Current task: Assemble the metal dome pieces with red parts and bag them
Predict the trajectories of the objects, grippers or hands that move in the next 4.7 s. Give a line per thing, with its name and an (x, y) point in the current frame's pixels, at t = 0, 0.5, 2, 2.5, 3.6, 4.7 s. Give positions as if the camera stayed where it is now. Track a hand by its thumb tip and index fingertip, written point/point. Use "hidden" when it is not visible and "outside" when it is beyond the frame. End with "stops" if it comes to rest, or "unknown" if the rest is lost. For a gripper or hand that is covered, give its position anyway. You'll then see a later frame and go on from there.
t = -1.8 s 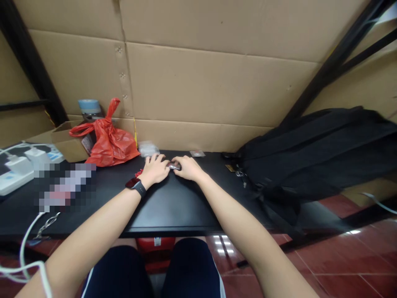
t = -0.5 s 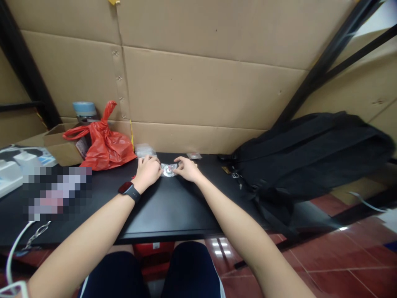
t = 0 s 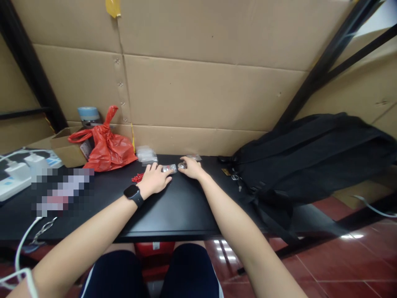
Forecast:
small clear plastic bag: (169, 169) (185, 158) hidden hidden hidden (178, 157)
stack of metal domes: (182, 166) (188, 171) (178, 175) hidden hidden hidden
shiny metal dome: hidden hidden (171, 164) (163, 165) (164, 166) (170, 183)
small red plastic part: hidden hidden (158, 166) (161, 165) (166, 165) (172, 179)
left hand: (171, 178)/(173, 171) (179, 160)/(180, 156) (157, 167)/(159, 167) (162, 165)/(162, 167) (167, 170)/(166, 165) (154, 171)/(154, 171)
right hand: (180, 170)/(180, 161) (187, 178)/(184, 170) (172, 172)/(172, 163) (164, 173)/(163, 161) (166, 166)/(168, 170) (170, 173)/(171, 174)

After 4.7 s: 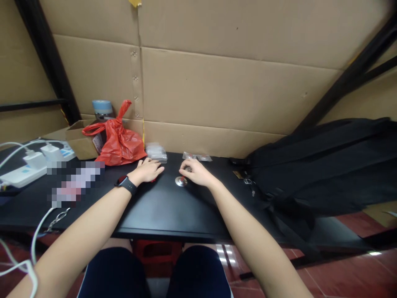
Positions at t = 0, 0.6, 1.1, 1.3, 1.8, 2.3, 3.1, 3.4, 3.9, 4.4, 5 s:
shiny metal dome: hidden hidden (192, 161) (190, 160) (183, 163) (180, 164) (179, 164) (175, 164) (176, 164) (177, 164) (174, 175)
small red plastic part: hidden hidden hidden (160, 161) (167, 161) (172, 167) (171, 164) (173, 163) (174, 163) (176, 164) (173, 172)
left hand: (164, 168)/(164, 168) (160, 166)/(163, 166) (157, 170)/(158, 172) (160, 163)/(160, 165) (169, 163)/(168, 160) (175, 171)/(173, 167) (173, 166)/(173, 166) (174, 164)/(174, 165) (175, 164)/(176, 165) (176, 164)/(175, 164) (175, 176)/(174, 176)
right hand: (180, 172)/(181, 172) (189, 175)/(187, 166) (188, 167)/(187, 159) (187, 166)/(187, 159) (183, 168)/(182, 161) (180, 169)/(181, 162) (179, 171)/(180, 161) (174, 170)/(175, 159) (174, 169)/(176, 159) (177, 164)/(176, 167) (175, 172)/(176, 175)

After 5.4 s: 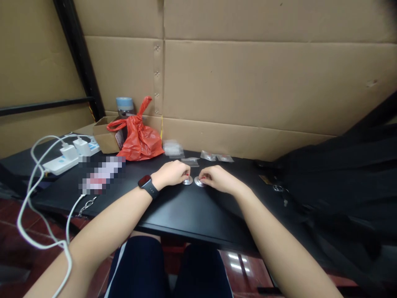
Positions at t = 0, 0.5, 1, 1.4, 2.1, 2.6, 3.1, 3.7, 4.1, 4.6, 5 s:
small clear plastic bag: (190, 162) hidden hidden hidden (191, 164) (194, 171) (191, 167) (191, 170) (190, 170) (191, 169) (192, 165)
shiny metal dome: (200, 181) (199, 166) (197, 165) (199, 167) (206, 162) (205, 166) (203, 174) (196, 172) hidden hidden hidden
shiny metal dome: (188, 180) (196, 165) (195, 164) (196, 166) hidden hidden hidden hidden hidden hidden hidden
small red plastic part: (201, 178) (201, 167) (200, 167) hidden hidden hidden hidden hidden hidden hidden hidden
small red plastic part: (187, 176) hidden hidden hidden (203, 163) (202, 166) hidden hidden hidden hidden hidden
left hand: (186, 176)/(187, 178) (196, 166)/(195, 167) (195, 165)/(195, 167) (195, 167)/(195, 168) (189, 175)/(189, 169) (188, 179)/(187, 181) (185, 181)/(193, 178) (185, 189)/(194, 185) (184, 189)/(193, 185) (181, 172)/(187, 167) unknown
right hand: (202, 180)/(201, 183) (199, 166)/(199, 161) (198, 164)/(195, 159) (198, 164)/(193, 159) (203, 165)/(211, 163) (201, 171)/(205, 166) (197, 181)/(200, 178) (198, 179)/(194, 172) (194, 169)/(194, 166) (199, 175)/(195, 170) (198, 170)/(199, 172)

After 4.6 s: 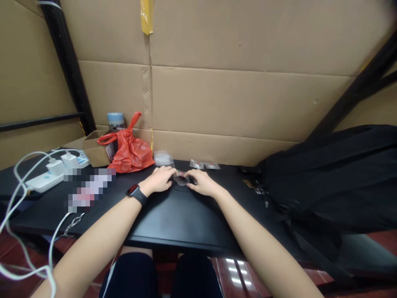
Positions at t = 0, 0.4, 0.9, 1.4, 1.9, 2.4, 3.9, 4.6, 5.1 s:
small clear plastic bag: (181, 178) (181, 174) (178, 176) (178, 174) (183, 169) (219, 163) (213, 164) (222, 166) (216, 164)
right hand: (189, 184)/(184, 179) (187, 179)/(188, 181) (186, 178)/(182, 171) (184, 177)/(181, 170) (188, 170)/(190, 161) (227, 165)/(231, 160) (213, 171)/(209, 164) (197, 162)/(196, 162) (218, 166)/(215, 164)

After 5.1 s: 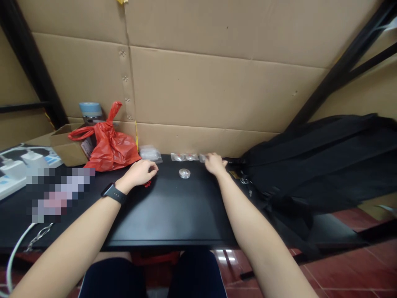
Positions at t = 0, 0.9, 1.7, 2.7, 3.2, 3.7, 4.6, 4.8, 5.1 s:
small red plastic part: hidden (151, 176) (165, 165) (165, 164) (165, 163) (166, 163) (167, 166) (164, 168) (171, 167)
left hand: (156, 172)/(157, 172) (150, 178)/(149, 178) (164, 164)/(164, 166) (165, 165)/(165, 168) (166, 163)/(166, 165) (167, 163)/(167, 164) (167, 165)/(167, 165) (168, 171)/(168, 160) (171, 175)/(171, 170)
right hand: (206, 159)/(203, 158) (184, 178)/(181, 172) (168, 173)/(169, 159) (169, 173)/(166, 161) (167, 172)/(168, 158) (167, 171)/(170, 158) (170, 164)/(171, 167) stops

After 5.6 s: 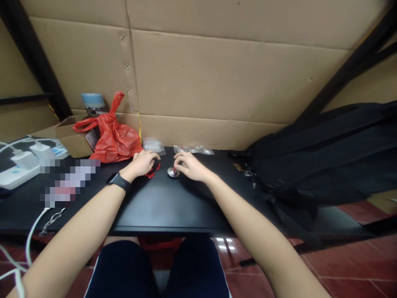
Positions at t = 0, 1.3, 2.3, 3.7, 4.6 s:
shiny metal dome: (173, 172) (172, 173) (172, 173) (171, 175) (173, 161)
shiny metal dome: hidden (177, 157) (171, 153) (166, 167) (170, 161)
small red plastic part: hidden (165, 154) (169, 152) (166, 162) (168, 161)
left hand: (153, 161)/(160, 161) (164, 155)/(164, 156) (170, 152)/(171, 155) (166, 163)/(166, 165) (170, 161)/(169, 161)
right hand: (175, 166)/(176, 169) (177, 165)/(175, 153) (170, 162)/(175, 148) (173, 173)/(171, 168) (173, 160)/(175, 155)

